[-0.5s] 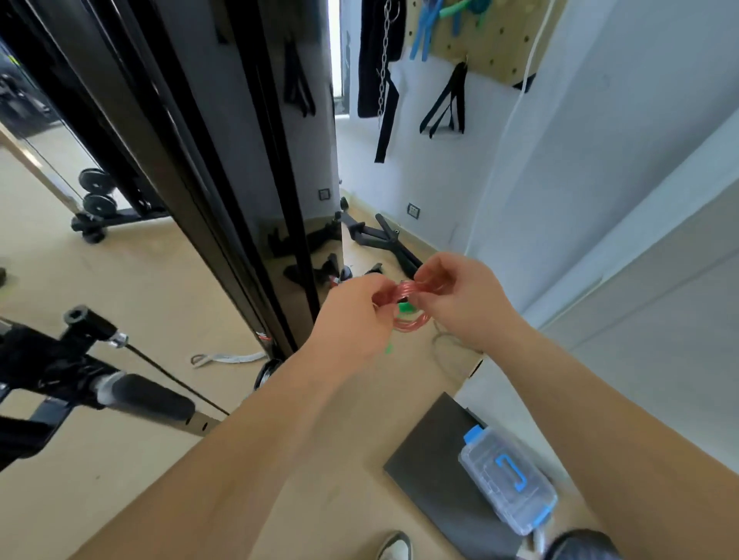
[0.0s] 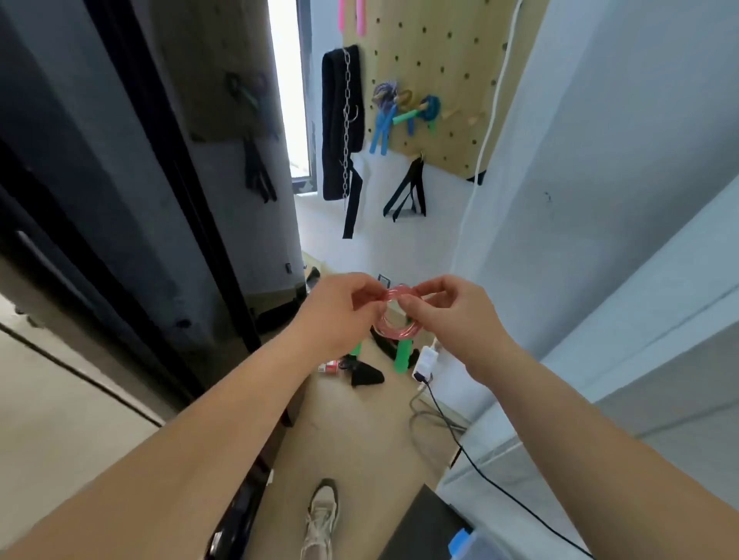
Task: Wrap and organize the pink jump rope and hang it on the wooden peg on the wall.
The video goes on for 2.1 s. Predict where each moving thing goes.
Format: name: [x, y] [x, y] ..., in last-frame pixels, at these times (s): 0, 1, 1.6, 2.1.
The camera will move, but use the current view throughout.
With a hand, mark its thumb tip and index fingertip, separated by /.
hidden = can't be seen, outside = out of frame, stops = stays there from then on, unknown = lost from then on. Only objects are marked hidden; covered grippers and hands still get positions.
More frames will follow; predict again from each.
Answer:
coiled pink jump rope with green handles: [395, 318] [434, 109] [441, 115] [447, 115]
left hand: [384, 304]/[391, 288] [421, 105]/[430, 98] [428, 112]/[438, 108] [437, 114]/[442, 117]
right hand: [401, 300]/[412, 295] [442, 100]/[444, 97] [448, 112]/[450, 106] [454, 108]/[453, 107]

